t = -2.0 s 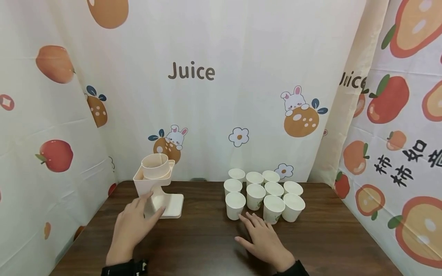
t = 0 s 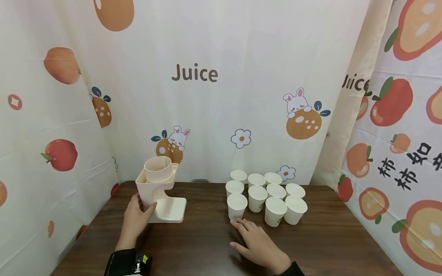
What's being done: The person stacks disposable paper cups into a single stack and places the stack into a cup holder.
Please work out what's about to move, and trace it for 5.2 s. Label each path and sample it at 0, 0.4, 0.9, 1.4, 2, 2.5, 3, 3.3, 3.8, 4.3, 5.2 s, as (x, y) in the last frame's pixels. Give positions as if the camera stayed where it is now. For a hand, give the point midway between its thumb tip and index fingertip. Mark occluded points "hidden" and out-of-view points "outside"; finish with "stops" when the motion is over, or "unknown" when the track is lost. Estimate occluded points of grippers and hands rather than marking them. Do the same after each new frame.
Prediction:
cream plastic cup holder: (158, 191) (160, 195) (163, 201) (165, 204) (165, 206) stops
left hand: (144, 200) (147, 205) (151, 210) (152, 214) (153, 216) (154, 218) (155, 221) (153, 226) (180, 235) (207, 221) (232, 202)
right hand: (230, 234) (226, 235) (226, 236) (225, 236) (226, 235) (227, 235) (228, 234) (233, 228) (237, 224) (245, 220) (252, 219)

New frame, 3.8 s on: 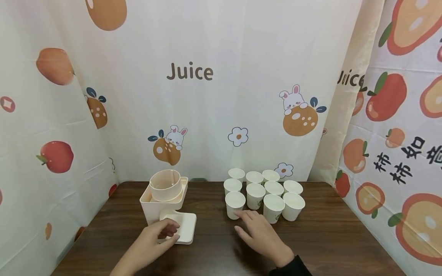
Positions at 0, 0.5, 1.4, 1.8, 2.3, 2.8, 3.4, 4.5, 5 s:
white paper cup: (235, 205) (235, 205) (235, 205) (235, 205) (234, 205) (233, 209) (233, 218) (232, 224) (232, 228)
left hand: (178, 234) (205, 220) (230, 200) (233, 201) (235, 201) (234, 205) (234, 215) (235, 223) (235, 228)
right hand: (235, 222) (243, 218) (250, 216) (251, 217) (255, 214) (258, 213) (262, 210) (267, 205) (268, 201)

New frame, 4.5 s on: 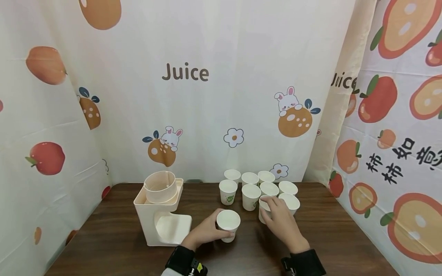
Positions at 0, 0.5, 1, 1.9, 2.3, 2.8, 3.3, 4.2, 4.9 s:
white paper cup: (228, 225) (228, 229) (228, 232) (228, 233) stops
white paper cup: (265, 210) (264, 210) (264, 211) (262, 215) (258, 217) (254, 217) (251, 218) (248, 207) (234, 212)
left hand: (231, 224) (231, 229) (231, 231) (231, 232) (230, 234) stops
right hand: (262, 206) (264, 202) (262, 201) (258, 208) (254, 212) (249, 213) (247, 212) (245, 206) (230, 215)

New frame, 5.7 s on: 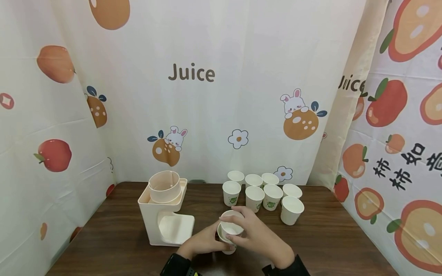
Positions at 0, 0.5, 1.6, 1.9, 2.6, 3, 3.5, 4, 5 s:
white paper cup: (291, 211) (291, 211) (291, 211) (291, 211) (291, 211) (291, 211) (291, 211) (288, 211) (285, 221)
right hand: (224, 230) (222, 233) (225, 228) (234, 219) (258, 204) (277, 199) (284, 201) (286, 202) (278, 213)

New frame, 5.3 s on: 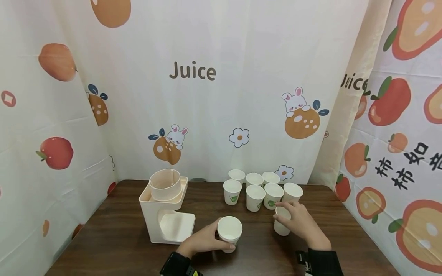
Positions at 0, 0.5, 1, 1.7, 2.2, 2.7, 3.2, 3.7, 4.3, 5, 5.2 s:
white paper cup: (282, 221) (277, 220) (275, 212) (260, 205) (249, 209) (238, 215) (232, 219) (230, 225) stops
right hand: (276, 212) (271, 209) (270, 203) (257, 203) (245, 208) (229, 218) (224, 224) (222, 229) (220, 235) (222, 228) (227, 221)

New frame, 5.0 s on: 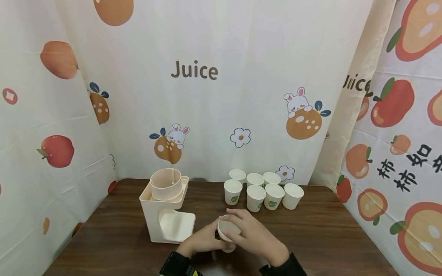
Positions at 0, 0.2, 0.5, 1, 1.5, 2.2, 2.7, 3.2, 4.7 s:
white paper cup: (256, 199) (256, 199) (256, 199) (256, 199) (256, 199) (252, 199) (252, 199) (251, 200) (249, 213)
right hand: (223, 228) (228, 221) (236, 215) (245, 205) (252, 193) (249, 190) (247, 192) (246, 193) (243, 208)

